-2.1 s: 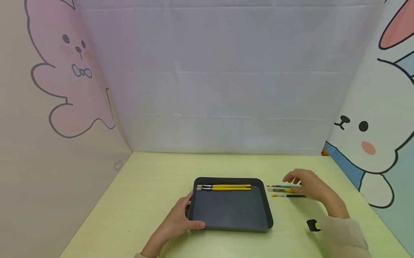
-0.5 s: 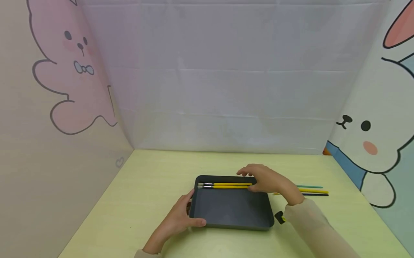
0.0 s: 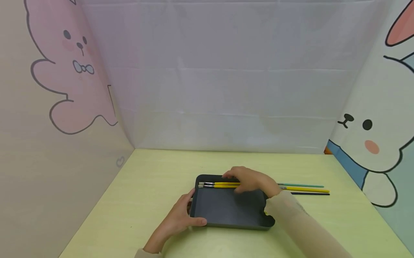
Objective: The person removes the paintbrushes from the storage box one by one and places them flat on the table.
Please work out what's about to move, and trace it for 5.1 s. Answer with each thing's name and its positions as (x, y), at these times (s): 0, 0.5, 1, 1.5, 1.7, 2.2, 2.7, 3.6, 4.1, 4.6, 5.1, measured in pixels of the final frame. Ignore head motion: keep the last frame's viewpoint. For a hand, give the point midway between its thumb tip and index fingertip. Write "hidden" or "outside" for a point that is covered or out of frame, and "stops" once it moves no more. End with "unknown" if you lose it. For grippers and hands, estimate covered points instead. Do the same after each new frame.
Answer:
yellow flat paintbrush: (226, 186) (225, 186) (225, 188) (224, 190) (224, 191) (224, 191) (226, 189) (258, 180) (278, 184) (295, 181) (301, 189)
right hand: (228, 184) (224, 189) (224, 192) (225, 194) (226, 194) (227, 191) (230, 188) (263, 181) (282, 186) (301, 185) (305, 191)

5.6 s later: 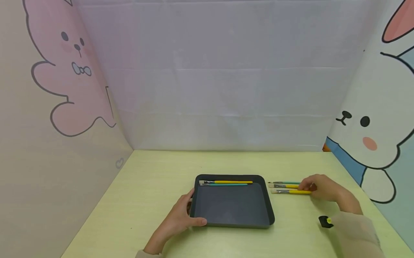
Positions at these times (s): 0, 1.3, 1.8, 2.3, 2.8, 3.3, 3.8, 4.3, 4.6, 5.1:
thin teal paintbrush: (225, 185) (225, 185) (225, 185) (225, 185) (225, 185) (225, 185) (225, 185) (225, 185) (219, 185) (216, 186)
right hand: (305, 192) (301, 188) (293, 186) (281, 182) (262, 181) (237, 180) (225, 187) (224, 190) stops

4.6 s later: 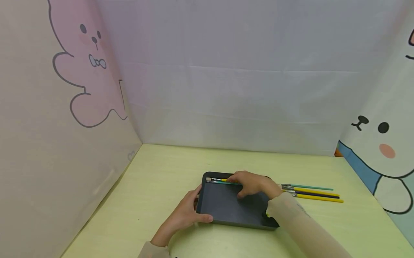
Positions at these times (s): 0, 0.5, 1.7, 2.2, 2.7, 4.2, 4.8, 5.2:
thin teal paintbrush: (230, 183) (227, 184) (232, 191) (232, 191) (234, 191) (295, 188) (309, 196) (309, 198)
right hand: (230, 190) (230, 191) (233, 194) (234, 191) (236, 189) (298, 190) (313, 198) (313, 200)

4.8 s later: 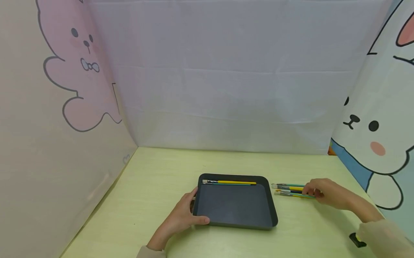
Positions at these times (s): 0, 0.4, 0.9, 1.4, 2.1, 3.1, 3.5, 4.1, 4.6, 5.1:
right hand: (308, 197) (308, 199) (308, 199) (307, 199) (291, 190) (251, 182) (237, 186) (228, 190) stops

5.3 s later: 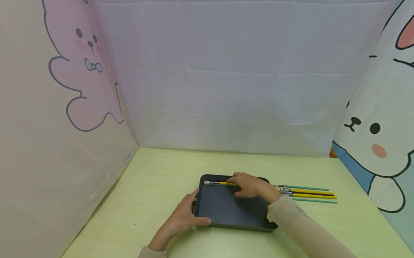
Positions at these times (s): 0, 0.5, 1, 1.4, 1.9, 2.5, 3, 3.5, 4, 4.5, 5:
thin teal paintbrush: (226, 185) (229, 194) (224, 186) (224, 186) (223, 188) (229, 194) (230, 194) (231, 191) (243, 186) (263, 185) (284, 187)
right hand: (229, 189) (228, 190) (228, 192) (228, 192) (228, 193) (230, 196) (232, 194) (233, 190) (247, 185) (267, 186) (287, 189)

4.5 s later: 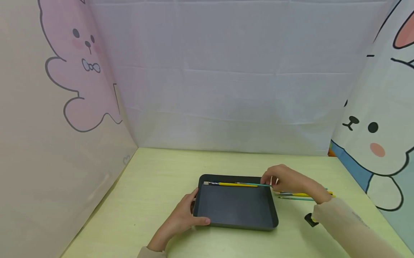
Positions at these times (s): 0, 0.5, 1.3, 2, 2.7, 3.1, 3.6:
thin teal paintbrush: (261, 185) (283, 187) (305, 199) (304, 198) (297, 197) stops
right hand: (266, 185) (286, 188) (309, 201) (308, 201) (286, 188) (266, 183) (247, 183)

